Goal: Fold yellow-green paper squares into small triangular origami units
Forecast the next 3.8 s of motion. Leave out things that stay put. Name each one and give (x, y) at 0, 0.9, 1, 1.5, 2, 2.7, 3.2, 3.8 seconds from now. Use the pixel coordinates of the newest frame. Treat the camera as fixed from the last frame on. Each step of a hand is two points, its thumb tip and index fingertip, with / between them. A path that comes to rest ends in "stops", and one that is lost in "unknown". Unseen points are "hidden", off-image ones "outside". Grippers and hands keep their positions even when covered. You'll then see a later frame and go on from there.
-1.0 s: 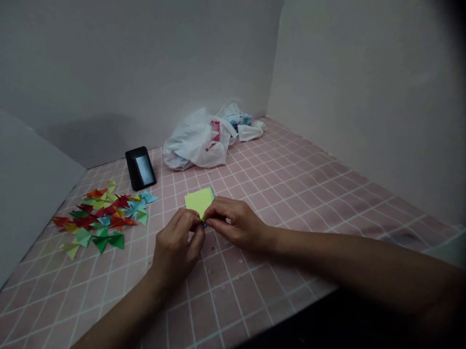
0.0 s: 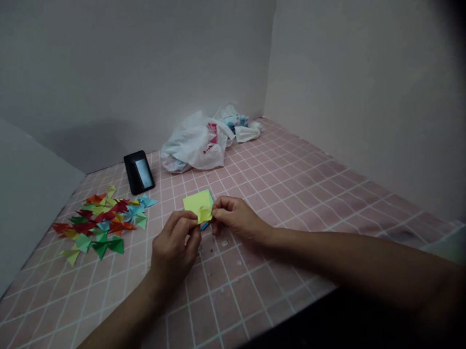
folded yellow-green origami paper: (205, 214) (201, 222) (201, 222) (201, 220) (204, 219) (208, 220) (206, 219) (204, 224)
left hand: (195, 225)/(199, 232) (196, 225)/(200, 231) (197, 226)/(201, 232) (198, 226)/(202, 234) (197, 225)/(200, 231) (199, 226)/(203, 233) (200, 226)/(201, 230) (202, 219)/(197, 216)
right hand: (210, 215)/(212, 216) (203, 225)/(207, 224) (204, 224)/(207, 226) (204, 225)/(209, 225) (212, 214)/(215, 219) (209, 222)/(209, 218) (213, 215)/(212, 212) (203, 215)/(210, 222)

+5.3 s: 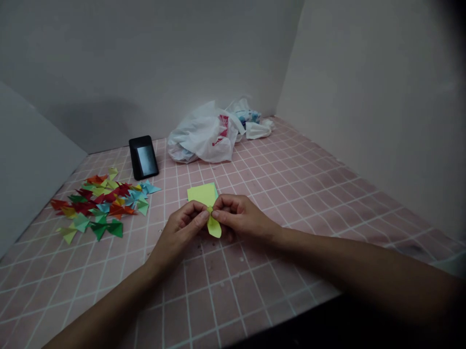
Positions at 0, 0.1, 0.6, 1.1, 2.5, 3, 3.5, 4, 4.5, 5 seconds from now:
folded yellow-green origami paper: (213, 224) (213, 224) (212, 226) (215, 231) (212, 226) (215, 229) (217, 234) (214, 228) (216, 227) (206, 209)
left hand: (211, 212)/(210, 217) (211, 212)/(210, 217) (212, 212)/(210, 218) (215, 216)/(212, 223) (212, 214)/(208, 218) (214, 214)/(210, 219) (221, 221)/(216, 225) (215, 214)/(209, 218) (214, 214)/(209, 219) (199, 211)/(196, 211)

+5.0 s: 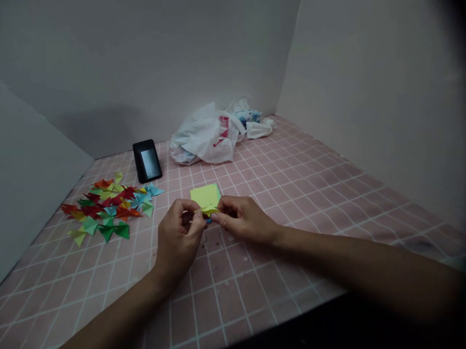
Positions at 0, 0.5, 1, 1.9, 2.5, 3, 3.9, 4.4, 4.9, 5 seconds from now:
folded yellow-green origami paper: (209, 209) (206, 203) (214, 208) (212, 215) (214, 218) (213, 220) (214, 222) stops
left hand: (202, 211)/(199, 211) (203, 209)/(199, 214) (216, 223)/(211, 228) (210, 209)/(208, 211) (213, 211)/(212, 212) (214, 212)/(211, 213) (213, 212)/(212, 214) (214, 212)/(213, 215) stops
right hand: (211, 216)/(223, 221) (209, 218)/(215, 203) (212, 213)/(217, 203) (208, 214)/(215, 210) (213, 207)/(216, 209) (210, 213)/(216, 212) stops

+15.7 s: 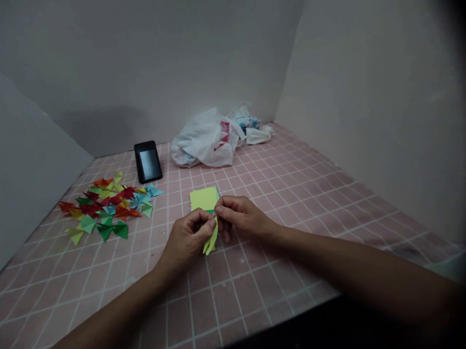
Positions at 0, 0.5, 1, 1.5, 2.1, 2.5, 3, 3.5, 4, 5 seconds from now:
right hand: (213, 211)/(219, 221) (211, 219)/(216, 220) (212, 215)/(217, 219) (212, 216)/(215, 222) (210, 217)/(215, 222) (212, 219)/(217, 219) (210, 222)/(216, 222) (211, 225)/(217, 227) stops

